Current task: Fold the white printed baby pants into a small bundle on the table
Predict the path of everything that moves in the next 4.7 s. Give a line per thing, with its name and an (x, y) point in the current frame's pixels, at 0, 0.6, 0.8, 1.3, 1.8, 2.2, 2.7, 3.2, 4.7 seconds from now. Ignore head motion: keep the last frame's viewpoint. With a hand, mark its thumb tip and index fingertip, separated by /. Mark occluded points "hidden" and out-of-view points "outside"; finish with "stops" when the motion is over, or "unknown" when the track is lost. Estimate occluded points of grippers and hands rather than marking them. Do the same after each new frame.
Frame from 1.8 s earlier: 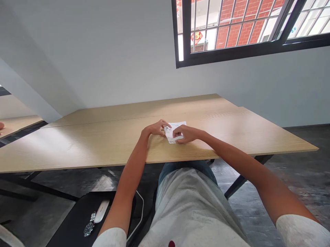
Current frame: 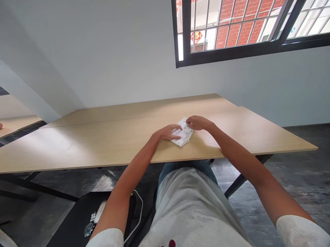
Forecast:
left hand: (181, 138)/(183, 130) (186, 135)/(186, 135) (186, 134)/(188, 130) (187, 135)/(191, 128) (187, 133)/(181, 124) (188, 134)/(179, 124) (176, 129)/(175, 128) (185, 133)/(181, 125) (177, 132)/(179, 133)

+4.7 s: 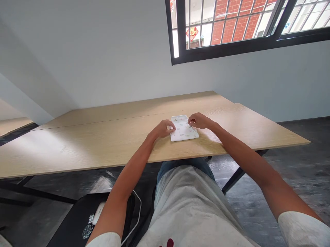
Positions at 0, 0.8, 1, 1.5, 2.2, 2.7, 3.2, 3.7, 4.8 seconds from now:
left hand: (174, 130)/(176, 131) (177, 131)/(180, 130) (177, 131)/(178, 129) (177, 134)/(177, 127) (177, 134)/(176, 129) (176, 135)/(175, 127) (180, 144)/(184, 130) (179, 139)/(179, 138) (176, 125)/(169, 129)
right hand: (192, 124)/(190, 126) (186, 129)/(184, 129) (186, 129)/(184, 127) (190, 133)/(185, 125) (190, 132)/(186, 127) (189, 133)/(185, 125) (187, 139)/(181, 132) (189, 139)/(184, 134) (187, 126)/(190, 125)

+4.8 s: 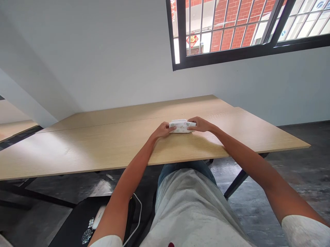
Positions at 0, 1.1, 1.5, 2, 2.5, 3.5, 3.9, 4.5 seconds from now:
white printed baby pants: (181, 127) (179, 125) (180, 127) (180, 129) (180, 130) (181, 133) (174, 127) (175, 127)
left hand: (177, 128)/(170, 132) (174, 125)/(174, 127) (175, 127)/(175, 128) (175, 129)/(176, 129) (174, 130)/(175, 129) (176, 128)/(177, 130) (168, 127)/(168, 123) (170, 126)/(172, 124)
right hand: (187, 129)/(191, 128) (184, 122)/(185, 124) (184, 127)/(184, 126) (184, 126)/(191, 128) (186, 126)/(188, 127) (186, 126)/(185, 124) (186, 125)/(185, 123) (184, 132)/(175, 129)

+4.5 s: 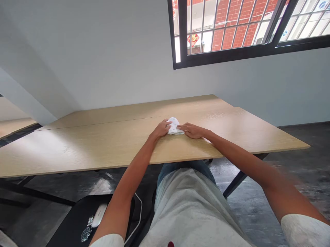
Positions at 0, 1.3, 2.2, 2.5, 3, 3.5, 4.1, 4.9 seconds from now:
white printed baby pants: (175, 127) (177, 134) (181, 133) (181, 135) (181, 134) (178, 132) stops
left hand: (170, 125)/(172, 123) (177, 132)/(181, 129) (177, 130)/(181, 127) (178, 131)/(182, 127) (178, 131)/(181, 127) (176, 129)/(177, 125) (176, 130)/(178, 125) (179, 134)/(180, 127)
right hand: (184, 131)/(176, 128) (176, 142)/(185, 143) (188, 126)/(191, 131) (187, 128)/(191, 131) (185, 130)/(189, 133) (180, 135)/(185, 137) (180, 136)/(183, 138) (183, 131)/(186, 133)

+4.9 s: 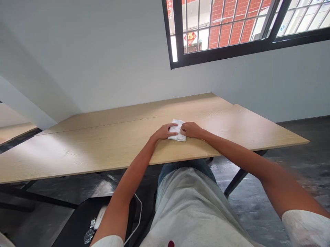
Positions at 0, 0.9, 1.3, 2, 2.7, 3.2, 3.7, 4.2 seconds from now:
left hand: (178, 134)/(178, 126) (174, 129)/(176, 127) (172, 132)/(178, 130) (173, 129)/(179, 128) (177, 127)/(177, 124) (173, 126)/(171, 122) (179, 135)/(177, 131) (173, 134)/(178, 129)
right hand: (182, 130)/(185, 133) (185, 123)/(184, 124) (185, 130)/(180, 130) (183, 132)/(181, 130) (183, 124)/(181, 124) (184, 123)/(184, 120) (181, 132)/(180, 130) (185, 129)/(181, 129)

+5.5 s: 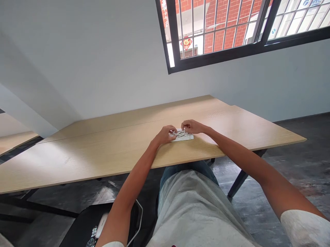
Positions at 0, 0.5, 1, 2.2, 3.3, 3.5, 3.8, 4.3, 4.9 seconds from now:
left hand: (174, 136)/(178, 135) (173, 137)/(180, 135) (174, 137)/(180, 135) (176, 136)/(179, 135) (176, 131)/(178, 125) (178, 135)/(179, 128) (178, 133)/(179, 129) (177, 133)/(179, 131) (179, 133)/(178, 133)
right hand: (188, 130)/(184, 131) (183, 132)/(184, 132) (186, 133)/(183, 135) (190, 133)/(183, 134) (182, 132)/(181, 130) (182, 132)/(181, 130) (182, 133)/(184, 131) stops

